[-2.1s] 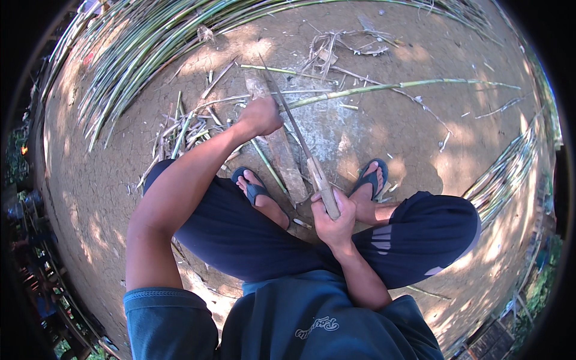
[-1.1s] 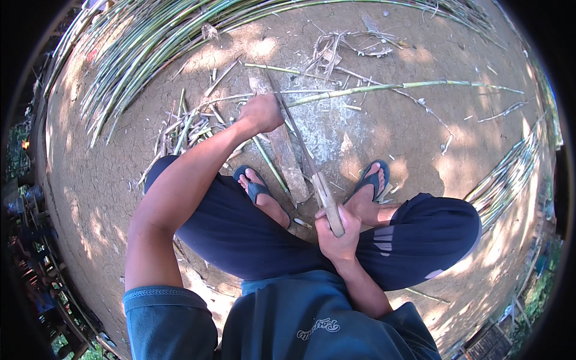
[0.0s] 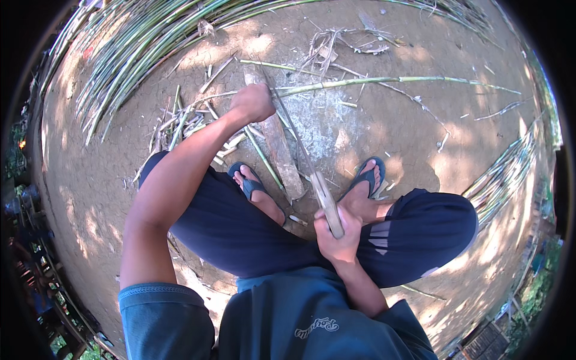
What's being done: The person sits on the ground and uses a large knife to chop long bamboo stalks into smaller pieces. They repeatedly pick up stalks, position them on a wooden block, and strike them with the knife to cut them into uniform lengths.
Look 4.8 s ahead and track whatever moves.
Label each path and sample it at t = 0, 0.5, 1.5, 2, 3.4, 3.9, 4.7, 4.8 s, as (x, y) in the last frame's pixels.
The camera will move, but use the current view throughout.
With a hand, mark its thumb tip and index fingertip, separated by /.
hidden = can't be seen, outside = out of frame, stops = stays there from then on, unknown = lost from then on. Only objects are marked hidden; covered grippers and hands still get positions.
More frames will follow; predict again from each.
hand saw with wooden handle: (311, 164) (310, 154) (303, 153) (314, 171) (313, 149) stops
green bamboo stalk: (383, 79) (381, 82) (380, 83) (377, 75) (373, 60) (375, 60) (369, 49) (369, 56)
left hand: (268, 107)/(262, 101) (273, 108)/(266, 103) (270, 106)/(263, 102) (271, 102)/(263, 98) (267, 85)/(258, 81) (275, 82)/(264, 84) (258, 69)/(250, 75) (256, 70)/(248, 76)
right hand: (318, 209)/(320, 207) (324, 208)/(322, 208) (319, 217)/(319, 214) (322, 212)/(322, 210) (328, 211)/(327, 209) (333, 212)/(330, 209) stops

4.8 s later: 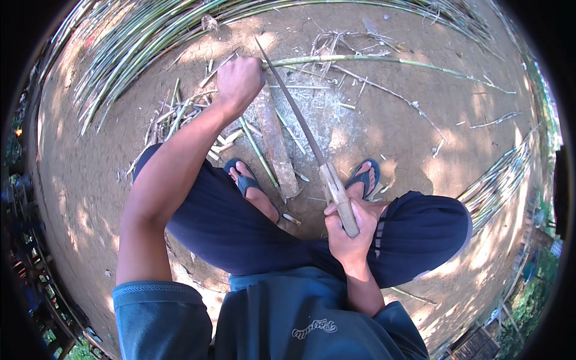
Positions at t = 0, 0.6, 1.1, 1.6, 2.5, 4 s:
hand saw with wooden handle: (315, 148) (315, 128) (307, 133) (303, 119) (320, 140) (316, 140)
green bamboo stalk: (372, 58) (370, 56) (367, 63) (374, 68) (382, 74) (515, 202)
left hand: (259, 66)/(251, 72) (260, 67)/(254, 72) (263, 72)/(255, 79) (272, 82)/(263, 86) (274, 87)/(265, 87) (265, 112)/(261, 103)
right hand: (331, 208)/(330, 206) (327, 193)/(324, 190) (316, 187)/(315, 185) (313, 170)/(311, 168) (304, 141)/(323, 141) (495, 225)/(487, 224)

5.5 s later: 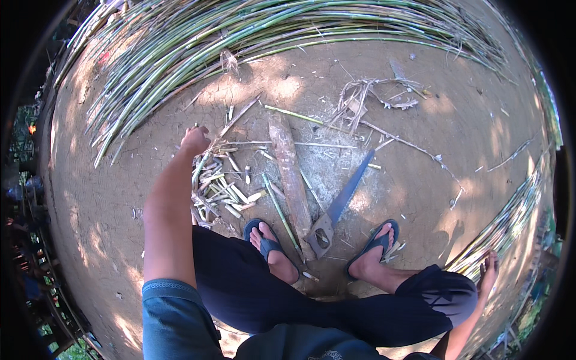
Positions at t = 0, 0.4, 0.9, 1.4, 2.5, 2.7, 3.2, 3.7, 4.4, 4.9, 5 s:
hand saw with wooden handle: (339, 205) (339, 205) (339, 205) (339, 205) (339, 205) (339, 205) (339, 205) (339, 205) (337, 206) (399, 272) (395, 277)
green bamboo stalk: (279, 49) (279, 49) (293, 60) (392, 85) (279, 134) (302, 137) (406, 114) (408, 138) (396, 145) (404, 141) (403, 144)
left hand: (206, 139)/(205, 132) (216, 96)/(216, 82) (237, 81)/(228, 76) (277, 120)/(274, 113) (152, 228)/(132, 236) (141, 232)/(126, 245) (129, 221)/(120, 231) (277, 169)/(267, 167) (288, 172)/(281, 165) (299, 169)/(294, 159) (294, 171)/(290, 163)
right hand: (492, 254)/(493, 251) (499, 241)/(502, 238) (493, 246)/(495, 244) (477, 235)/(481, 232) (437, 89)/(430, 88) (443, 91)/(435, 91) (442, 97)/(432, 97) (395, 167)/(393, 168) (308, 235)/(321, 227) (364, 299)/(369, 297) (360, 316)/(364, 314)

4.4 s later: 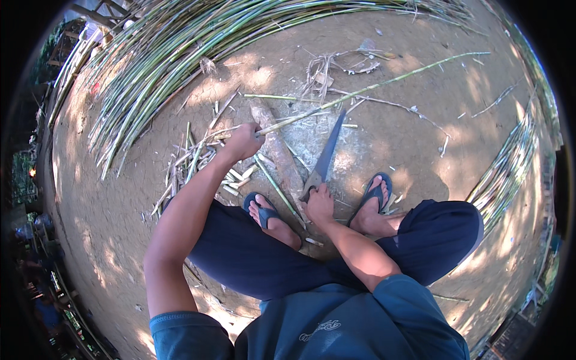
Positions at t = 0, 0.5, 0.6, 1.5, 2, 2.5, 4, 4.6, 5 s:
hand saw with wooden handle: (322, 165) (383, 193) (376, 193) (305, 192) (307, 193) (309, 188) (304, 183) (303, 176) (303, 171)
green bamboo stalk: (356, 94) (363, 89) (363, 92) (366, 93) (368, 94) (368, 97) (365, 93) (364, 97) (367, 92)
left hand: (267, 135)/(261, 133) (276, 131)/(271, 126) (273, 134)/(269, 130) (267, 138)/(266, 137) (266, 138)/(264, 138) (268, 139)/(264, 141) (268, 134)/(264, 137) stops
right hand: (302, 200)/(314, 191) (360, 236)/(365, 232) (358, 251)/(362, 248) (326, 248)/(333, 247) (327, 242)/(330, 241) (327, 236)/(332, 234) (323, 231)/(325, 231) (324, 228)/(326, 226) (322, 221)/(324, 221)

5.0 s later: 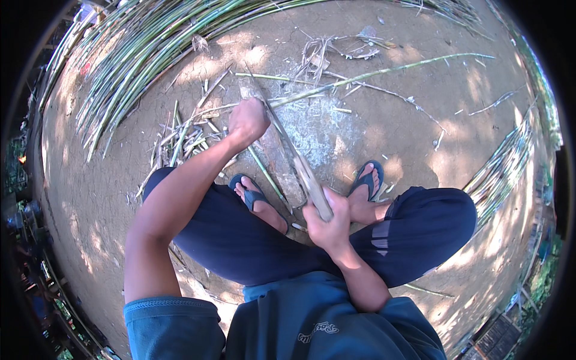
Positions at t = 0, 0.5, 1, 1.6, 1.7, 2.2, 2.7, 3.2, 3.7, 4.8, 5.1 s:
hand saw with wooden handle: (292, 151) (285, 126) (287, 131) (303, 170) (301, 144) (288, 126) (303, 161) (294, 119) (302, 150) (292, 115) (295, 113)
green bamboo stalk: (364, 76) (363, 81) (367, 81) (368, 79) (378, 87) (372, 85) (372, 82) (382, 98) (376, 86) (381, 94) (386, 99)
left hand: (259, 115)/(256, 116) (263, 118)/(260, 117) (266, 119)/(264, 119) (264, 112)/(263, 111) (269, 117)/(268, 116) (264, 108)/(262, 107) (267, 110)/(269, 110) (269, 114)/(271, 112) (268, 111)/(268, 110) (267, 112)/(268, 110) (274, 116)/(274, 117)
right hand: (311, 207)/(312, 207) (309, 203)/(311, 201) (311, 198)/(311, 199) (311, 215)/(312, 214) (311, 202)/(311, 199) (307, 193)/(307, 190) (312, 206)/(311, 202) (310, 187)/(309, 185) (310, 196)/(309, 193) (306, 181)/(304, 178) (309, 181)/(307, 177)

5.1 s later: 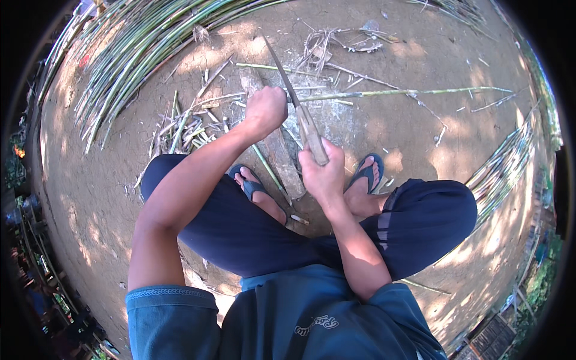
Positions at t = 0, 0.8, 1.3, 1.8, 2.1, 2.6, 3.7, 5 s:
hand saw with wooden handle: (296, 103) (306, 131) (299, 138) (301, 105) (302, 107) (377, 134) (408, 140) (334, 158)
green bamboo stalk: (389, 92) (390, 83) (385, 85) (395, 92) (396, 90) (420, 138) (485, 146) hidden
left hand: (275, 106)/(274, 107) (274, 106)/(274, 106) (273, 101)/(272, 101) (278, 105)/(276, 107) (278, 108)/(276, 108) (246, 82)/(238, 82) (366, 153)/(358, 149) (177, 96)/(175, 96)
right hand: (309, 171)/(308, 167) (312, 172)/(312, 167) (307, 182)/(308, 183) (310, 171)/(309, 168) (310, 172)/(310, 171) (360, 180)/(358, 180) (374, 211)/(383, 211) (343, 203)/(348, 200)

